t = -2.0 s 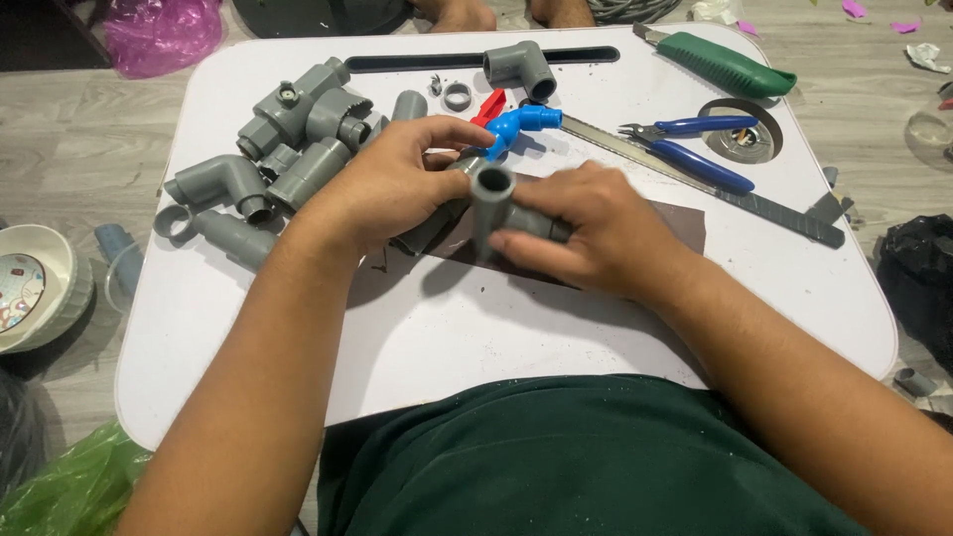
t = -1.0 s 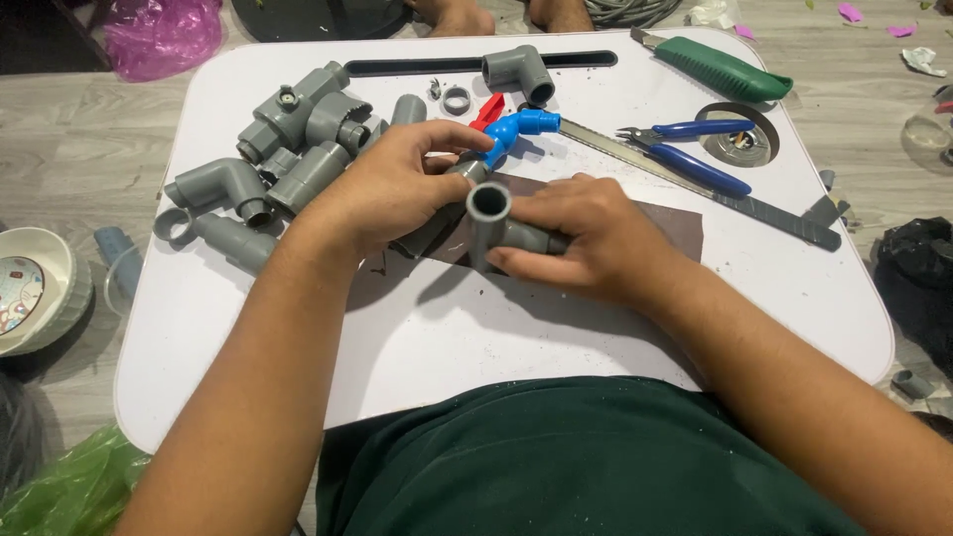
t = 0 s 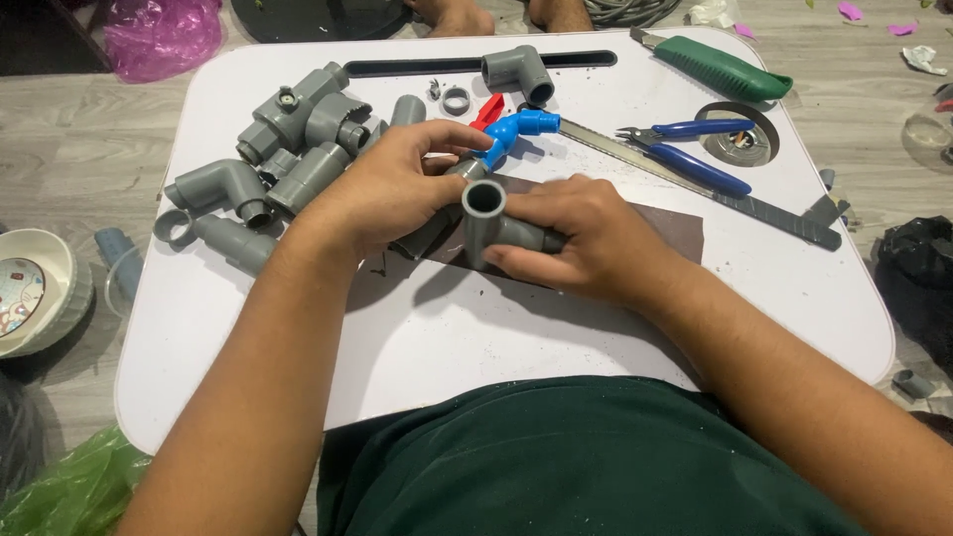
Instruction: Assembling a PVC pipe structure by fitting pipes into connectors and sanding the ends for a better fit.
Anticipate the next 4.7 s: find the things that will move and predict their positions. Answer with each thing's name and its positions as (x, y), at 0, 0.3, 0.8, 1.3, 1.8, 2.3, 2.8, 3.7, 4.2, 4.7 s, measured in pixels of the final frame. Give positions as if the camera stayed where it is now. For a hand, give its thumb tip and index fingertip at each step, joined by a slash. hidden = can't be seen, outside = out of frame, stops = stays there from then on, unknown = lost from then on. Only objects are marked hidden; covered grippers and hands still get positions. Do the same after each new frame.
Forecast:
gray PVC tee fitting: (494, 228) (495, 226) (511, 195) (499, 221) (500, 224) (492, 220) (493, 242) (492, 235) (504, 205) (501, 229)
right hand: (484, 250)/(476, 205) (483, 245)/(476, 209) (498, 231)/(498, 205) (494, 238)/(492, 215) (489, 246)/(486, 215) (480, 247)/(484, 214) (484, 257)/(480, 238) (488, 252)/(479, 220) (493, 238)/(488, 209) (491, 250)/(485, 215)

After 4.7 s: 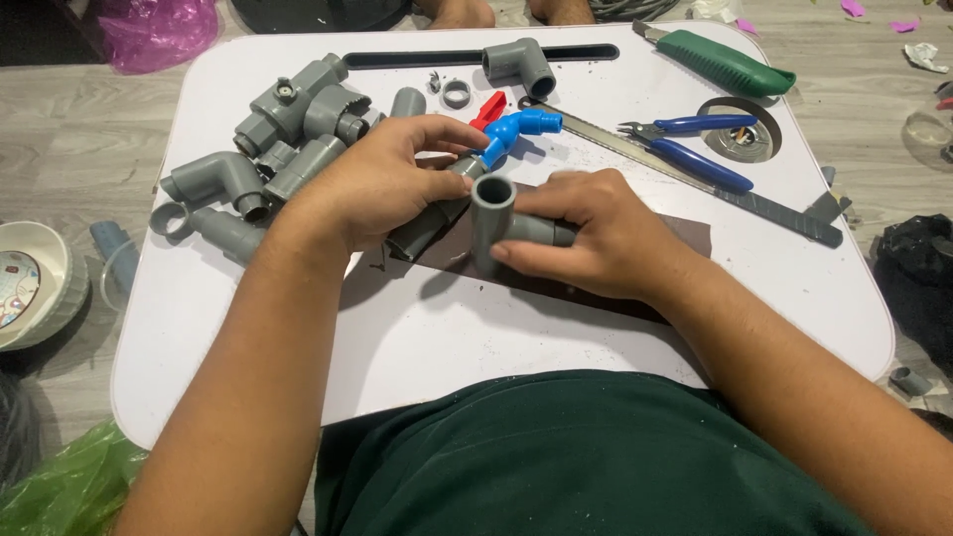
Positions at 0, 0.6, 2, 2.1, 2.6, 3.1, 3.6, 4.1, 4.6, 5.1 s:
gray PVC tee fitting: (502, 225) (498, 231) (539, 179) (531, 190) (546, 182) (579, 167) (570, 148) (592, 172) (554, 226) (545, 216)
right hand: (493, 246)/(486, 211) (493, 253)/(481, 219) (525, 212)/(524, 176) (522, 212)/(522, 178) (537, 209)/(537, 172) (570, 204)/(569, 165) (592, 159)/(581, 107) (610, 204)/(612, 156) (571, 232)/(568, 195) (563, 223)/(554, 192)

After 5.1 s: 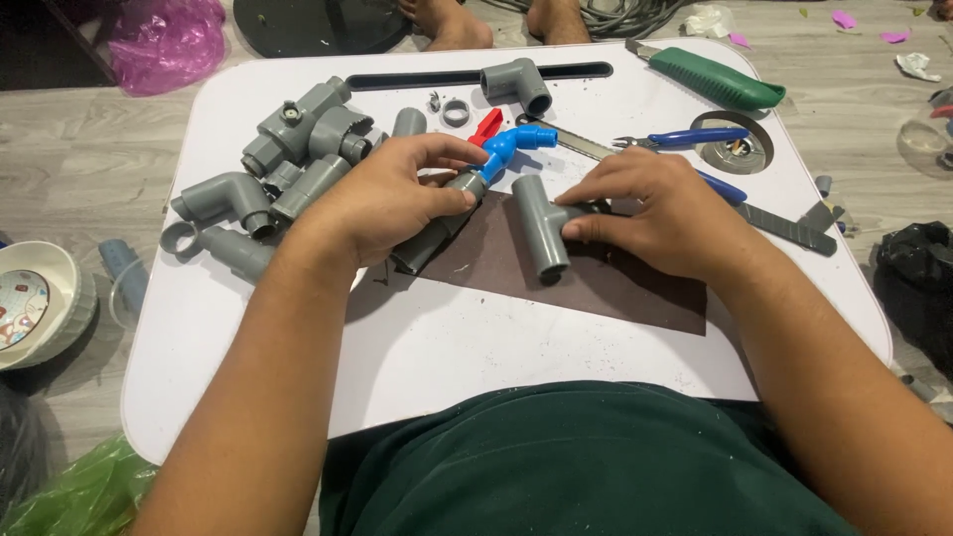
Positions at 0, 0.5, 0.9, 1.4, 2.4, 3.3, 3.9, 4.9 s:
gray PVC tee fitting: (543, 228) (554, 239) (582, 213) (598, 224) (608, 234) (641, 253) (661, 254) (624, 237)
right hand: (562, 235)/(552, 204) (572, 243)/(565, 205) (602, 231)/(595, 201) (625, 237)/(618, 206) (637, 247)/(628, 220) (674, 264)/(664, 229) (692, 268)/(683, 232) (660, 254)/(653, 220)

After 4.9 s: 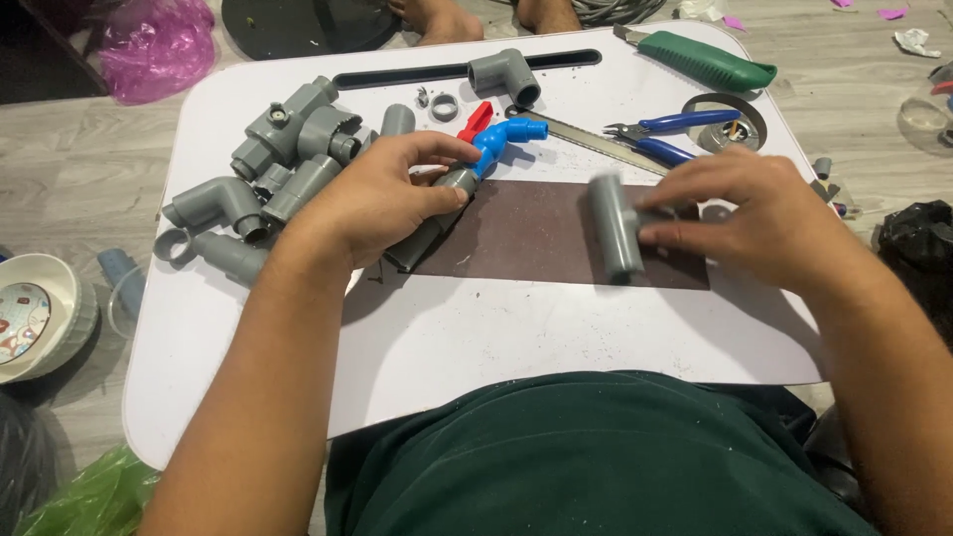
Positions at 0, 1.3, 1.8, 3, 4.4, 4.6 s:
gray PVC tee fitting: (618, 226) (547, 218) (534, 251) (528, 256) (512, 234) (487, 244)
blue faucet with red handle on gray pipe: (471, 173) (471, 173) (471, 173) (471, 174) (449, 167) (444, 165)
left hand: (464, 197)/(484, 162) (461, 197)/(483, 160) (462, 196)/(482, 160) (463, 197)/(483, 162) (442, 190)/(475, 145) (441, 188)/(469, 143)
right hand: (655, 242)/(647, 208) (573, 241)/(565, 212) (562, 263)/(550, 226) (556, 265)/(545, 233) (528, 264)/(532, 235) (514, 269)/(505, 238)

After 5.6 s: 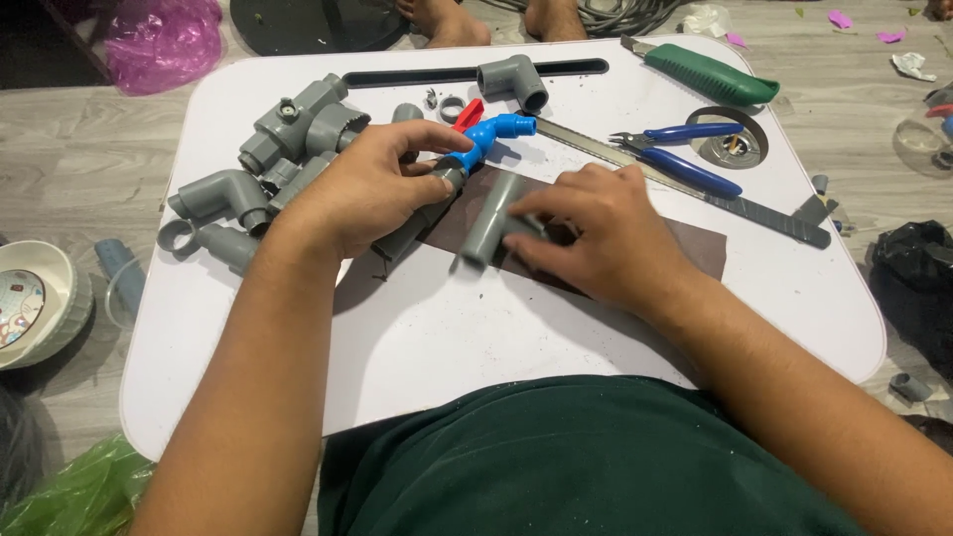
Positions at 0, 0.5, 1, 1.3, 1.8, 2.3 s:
gray PVC tee fitting: (496, 220) (480, 236) (513, 208) (509, 211) (529, 247) (556, 245)
right hand: (514, 250)/(511, 219) (506, 256)/(499, 223) (520, 241)/(522, 212) (522, 246)/(518, 217) (549, 272)/(536, 242) (584, 271)/(573, 233)

